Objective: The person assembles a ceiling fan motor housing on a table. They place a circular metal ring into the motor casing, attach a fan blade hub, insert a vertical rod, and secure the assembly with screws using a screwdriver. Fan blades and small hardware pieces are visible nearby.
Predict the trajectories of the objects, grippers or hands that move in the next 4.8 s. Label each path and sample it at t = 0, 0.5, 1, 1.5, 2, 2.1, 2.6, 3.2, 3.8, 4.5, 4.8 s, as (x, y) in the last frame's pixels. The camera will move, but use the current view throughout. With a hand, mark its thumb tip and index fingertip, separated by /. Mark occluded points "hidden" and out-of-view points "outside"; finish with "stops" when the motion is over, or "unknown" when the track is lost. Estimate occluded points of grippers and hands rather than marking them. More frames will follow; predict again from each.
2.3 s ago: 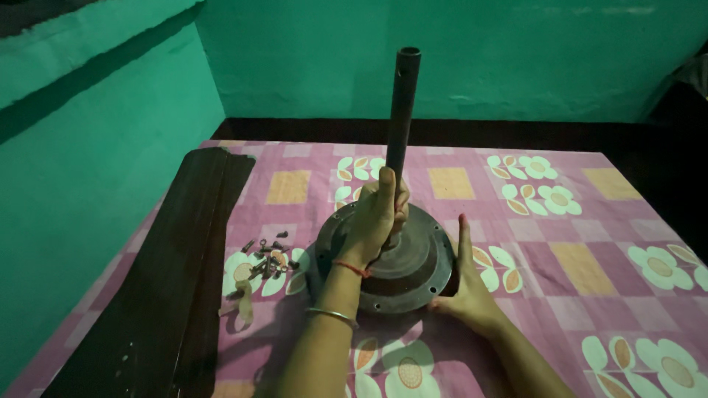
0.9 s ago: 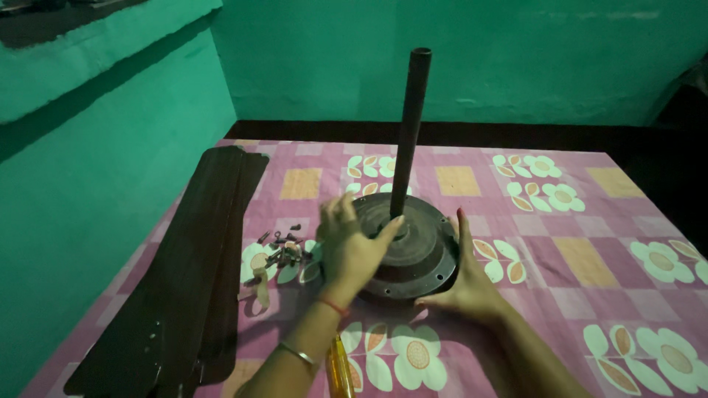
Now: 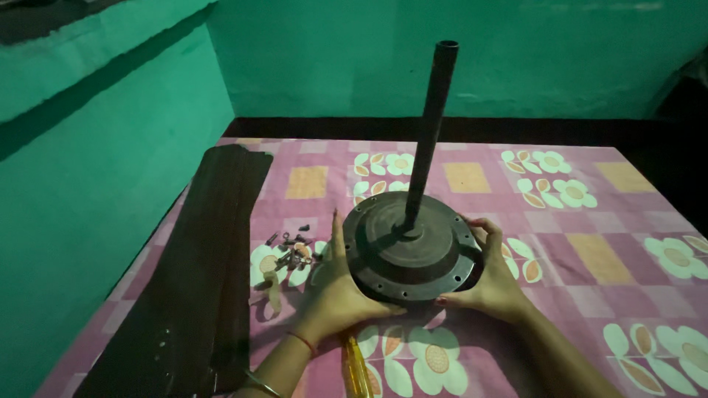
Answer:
yellow-handled screwdriver: (352, 347) (352, 347) (352, 347) (352, 347) (352, 347) (364, 361) (408, 234) (413, 237) (418, 241) hidden hidden
left hand: (405, 311)/(328, 211) (422, 303)/(337, 215) (412, 312)/(335, 218) (410, 311)/(341, 206) (358, 337)/(374, 323) (361, 360)/(391, 349) (404, 237)/(369, 157) (456, 226)/(479, 155) (419, 246)/(413, 187) (475, 181)/(469, 221) (471, 186)/(462, 222)
right hand: (437, 300)/(470, 220) (413, 299)/(471, 234) (428, 306)/(468, 216) (404, 303)/(460, 233) (426, 313)/(465, 218) (430, 312)/(465, 218) (428, 314)/(461, 220) (429, 309)/(465, 216) (424, 314)/(470, 215) stops

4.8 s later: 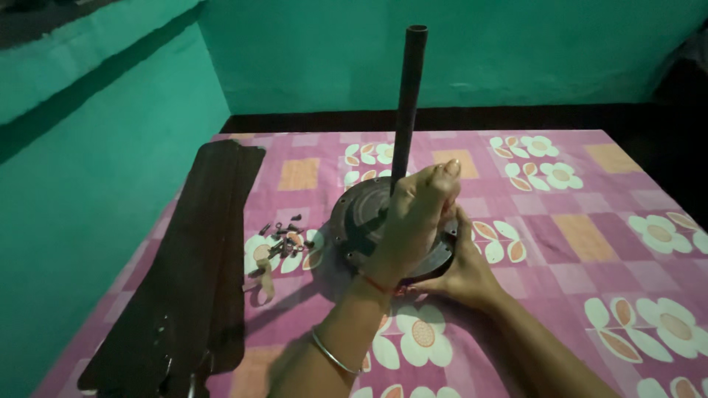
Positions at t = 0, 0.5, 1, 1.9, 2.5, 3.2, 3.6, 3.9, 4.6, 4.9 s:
yellow-handled screwdriver: hidden hidden hidden hidden (385, 235) (387, 241) (389, 245) (390, 248) (321, 210) (307, 267)
left hand: (448, 169)/(442, 204) (415, 158)/(426, 162) (415, 150)/(421, 187) (450, 163)/(440, 205) (391, 159)/(410, 184) (460, 174)/(457, 207) (417, 160)/(428, 195) (399, 166)/(416, 202) (308, 148)/(318, 141) (307, 212)/(294, 199)
right hand: (412, 291)/(458, 203) (411, 294)/(456, 201) (412, 294)/(454, 203) (413, 291)/(452, 209) (414, 285)/(449, 203) (414, 284)/(432, 214) (410, 288)/(437, 208) stops

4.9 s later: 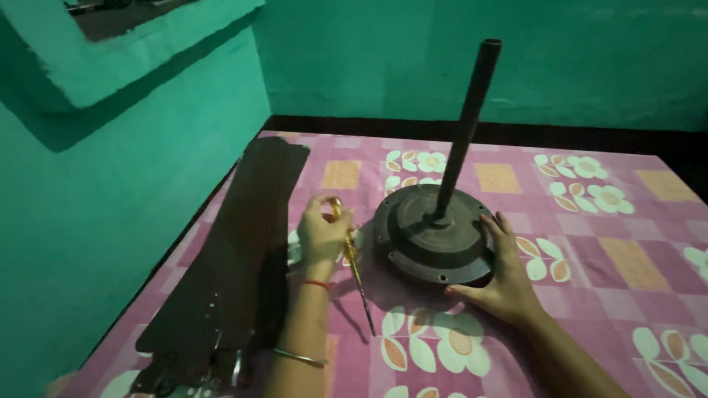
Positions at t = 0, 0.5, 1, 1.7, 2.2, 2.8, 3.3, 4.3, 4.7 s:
yellow-handled screwdriver: (352, 262) (370, 293) stops
small dark screw: hidden hidden hidden hidden hidden (361, 202) (402, 227) hidden hidden
left hand: (351, 211)/(339, 197) (338, 214)/(336, 220) (304, 216)/(302, 219) (324, 245)/(326, 238) (337, 255)/(331, 244) (359, 211)/(357, 203) (406, 231)/(407, 224) (386, 218)/(388, 213) (348, 243)/(347, 241)
right hand: (448, 293)/(484, 215) (455, 282)/(479, 219) (446, 284)/(451, 239) (349, 239)/(342, 228) (348, 253)/(346, 248) (426, 233)/(427, 229) (462, 198)/(459, 188) (493, 190)/(488, 193) (510, 244)/(504, 237)

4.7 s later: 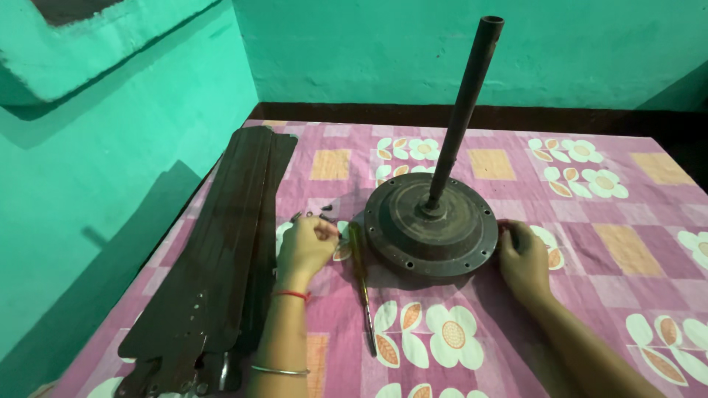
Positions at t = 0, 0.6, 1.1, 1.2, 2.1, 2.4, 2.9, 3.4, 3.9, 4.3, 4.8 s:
yellow-handled screwdriver: (362, 284) (354, 272) (382, 206) (388, 206) (461, 193) (504, 198) (435, 176) (500, 167) (510, 168) (474, 171) (527, 170)
left hand: (336, 234)/(336, 232) (350, 254)/(345, 244) (384, 205)/(368, 171) (388, 208)/(370, 171) (475, 167)/(480, 155) (525, 189)/(539, 176) (438, 152)/(437, 133) (513, 156)/(508, 139) (510, 169)/(508, 143) (478, 165)/(475, 145) (539, 170)/(545, 149)
right hand: (505, 231)/(498, 224) (496, 255)/(503, 220) (424, 297)/(495, 213) (425, 295)/(493, 214) (430, 292)/(511, 215) (431, 293)/(473, 221) (430, 293)/(511, 209) (432, 294)/(477, 221) (429, 288)/(475, 215) (425, 293)/(493, 218) (429, 290)/(493, 227)

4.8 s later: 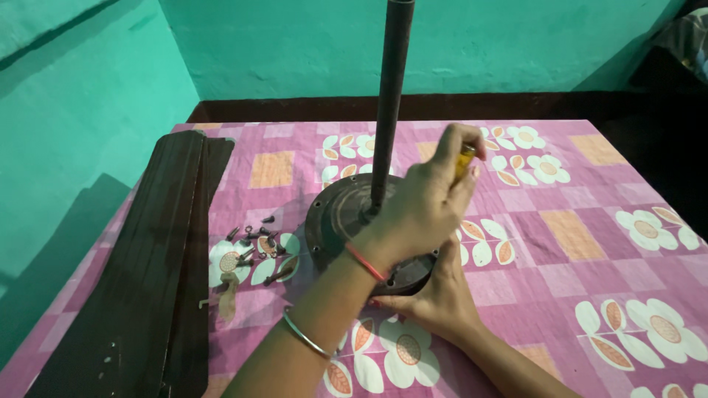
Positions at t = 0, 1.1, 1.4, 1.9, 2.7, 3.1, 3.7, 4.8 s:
yellow-handled screwdriver: (457, 177) (344, 187) (363, 200) (439, 195) (365, 208) (390, 204) (416, 214) (192, 249)
left hand: (476, 169)/(479, 147) (370, 163)/(361, 141) (390, 174)/(376, 158) (452, 178)/(458, 155) (394, 182)/(390, 165) (415, 186)/(414, 164) (443, 189)/(441, 169) (205, 213)/(200, 221)
right hand: (378, 301)/(440, 227) (375, 305)/(434, 226) (376, 303)/(433, 225) (389, 307)/(424, 236) (374, 306)/(437, 218) (373, 303)/(443, 210) (378, 302)/(409, 221) (268, 256)/(266, 257)

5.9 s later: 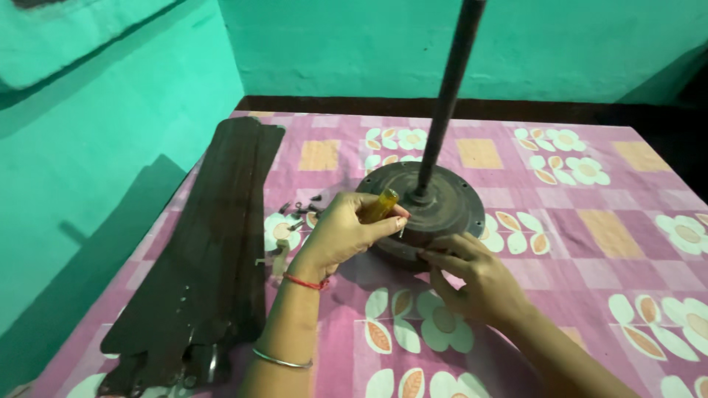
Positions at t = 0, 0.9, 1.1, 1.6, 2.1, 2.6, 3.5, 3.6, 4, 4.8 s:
yellow-handled screwdriver: (365, 221) (399, 240) (399, 241) (395, 235) (386, 210) (406, 179) (437, 194) (432, 189) (433, 193) (438, 194)
small metal screw: (402, 229) (428, 249) (427, 250) (425, 256) (417, 253) stops
left hand: (403, 221)/(404, 221) (426, 249)/(426, 238) (427, 252)/(426, 241) (426, 240)/(420, 233) (410, 209)/(401, 181) (419, 165)/(402, 104) (454, 180)/(430, 122) (449, 180)/(425, 121) (450, 180)/(429, 119) (455, 179)/(442, 117)
right hand: (433, 273)/(423, 256) (435, 271)/(429, 252) (436, 270)/(432, 251) (431, 267)/(431, 247) (418, 261)/(425, 249) stops

